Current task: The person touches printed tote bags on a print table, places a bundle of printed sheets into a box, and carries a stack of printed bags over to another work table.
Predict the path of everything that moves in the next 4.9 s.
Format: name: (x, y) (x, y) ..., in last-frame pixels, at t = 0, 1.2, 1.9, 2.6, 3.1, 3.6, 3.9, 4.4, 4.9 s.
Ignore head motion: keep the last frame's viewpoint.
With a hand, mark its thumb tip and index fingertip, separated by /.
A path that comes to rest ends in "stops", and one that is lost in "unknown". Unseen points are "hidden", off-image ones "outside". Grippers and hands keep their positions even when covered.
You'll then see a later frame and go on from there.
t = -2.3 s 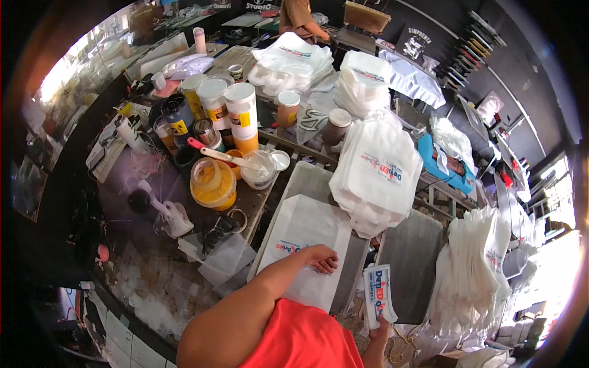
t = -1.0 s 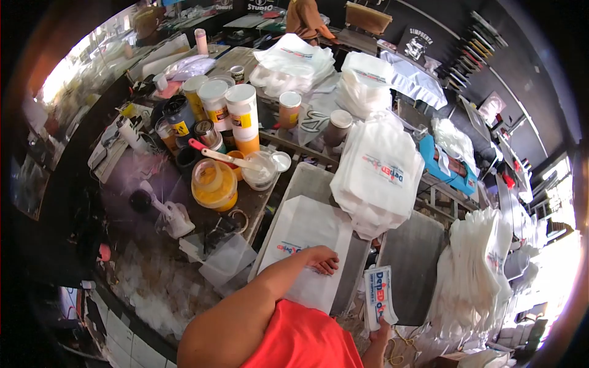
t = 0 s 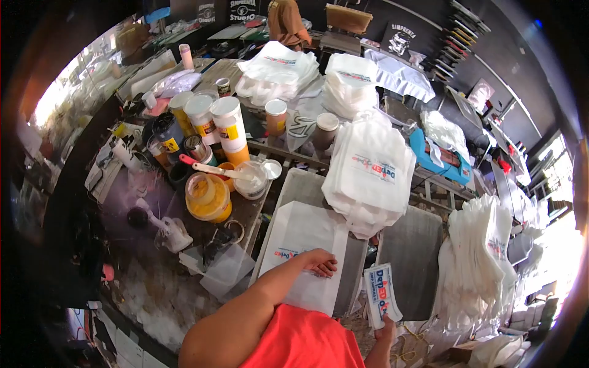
bundle of printed logo transfer sheets: (381, 294) (381, 294) (416, 342) outside outside outside stops
left hand: (334, 256)/(335, 262) (335, 256)/(335, 263) (336, 260)/(335, 263) (373, 363)/(371, 358) outside outside outside stops
right hand: (385, 312)/(389, 306) (386, 311)/(389, 305) (417, 365)/(419, 360) outside outside outside outside outside outside

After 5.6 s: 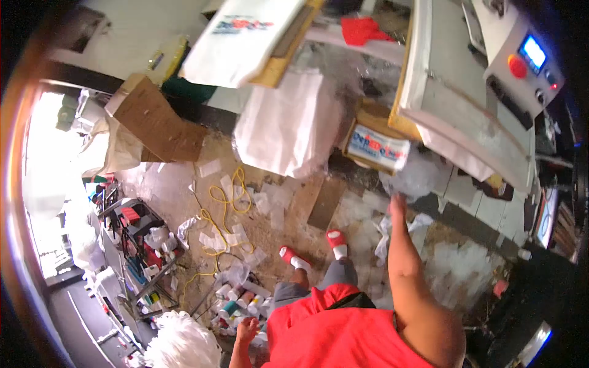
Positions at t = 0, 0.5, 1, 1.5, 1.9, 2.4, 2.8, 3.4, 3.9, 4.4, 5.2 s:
stack of printed white tote bags: (239, 37) (239, 37) (221, 26) (236, 28) (230, 24) (113, 107) (156, 317) outside outside outside hidden
left hand: (254, 317)/(257, 316) (242, 270)/(241, 273) (183, 48)/(180, 42) (195, 51)/(192, 56) (187, 48)/(197, 49) (109, 121)/(114, 117) (145, 294)/(141, 283) outside outside outside (204, 256)/(205, 253)
right hand: (390, 193)/(392, 194) (327, 167)/(334, 169) (297, 135)/(309, 137) (245, 54)/(262, 48) (246, 41)/(256, 46) (281, 117)/(281, 123) (296, 182)/(301, 184) (260, 242)/(268, 238) (250, 267)/(260, 258) (283, 221)/(288, 221) (298, 158)/(311, 160)

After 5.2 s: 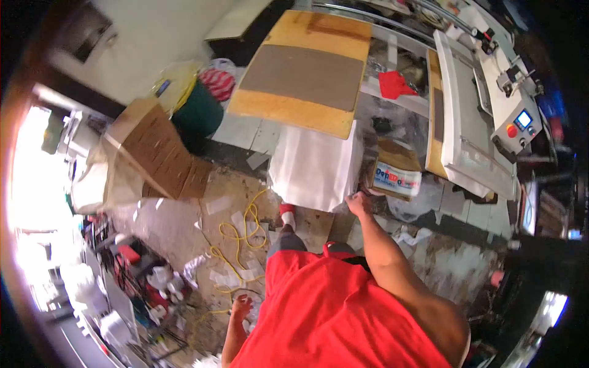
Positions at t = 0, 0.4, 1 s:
blank white tote bag: (315, 167) (305, 181) (317, 220)
left hand: (251, 296)/(248, 294) (208, 237)/(209, 236) (282, 199)/(283, 190)
right hand: (344, 196)/(354, 197) (334, 182)/(348, 180) (353, 234)/(363, 230)

